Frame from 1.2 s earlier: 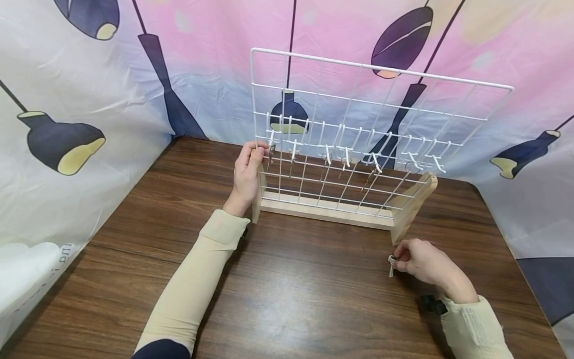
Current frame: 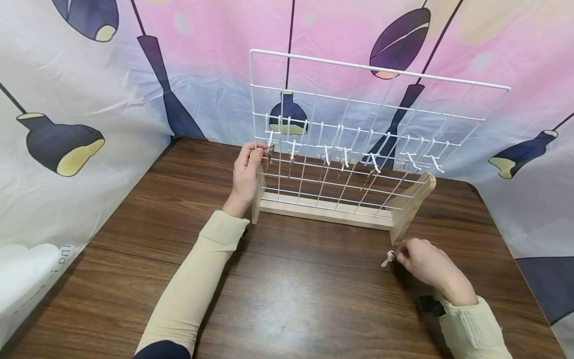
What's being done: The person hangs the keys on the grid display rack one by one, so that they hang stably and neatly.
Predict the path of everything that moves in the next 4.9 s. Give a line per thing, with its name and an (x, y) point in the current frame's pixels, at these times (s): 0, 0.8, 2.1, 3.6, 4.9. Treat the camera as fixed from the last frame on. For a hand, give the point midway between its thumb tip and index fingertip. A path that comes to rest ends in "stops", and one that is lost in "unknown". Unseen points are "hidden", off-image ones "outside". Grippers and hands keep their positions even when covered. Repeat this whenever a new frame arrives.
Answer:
silver key on a ring: (388, 258) (387, 256) (387, 230) (428, 187) (434, 181)
right hand: (392, 258) (392, 254) (390, 227) (433, 184) (440, 174)

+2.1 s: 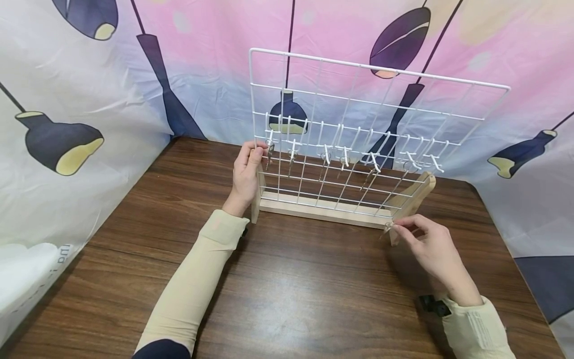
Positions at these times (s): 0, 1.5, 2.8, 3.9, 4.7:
silver key on a ring: (387, 229) (428, 186) (434, 181) (428, 179) (428, 179)
right hand: (389, 227) (432, 184) (440, 174) (444, 180) (443, 191)

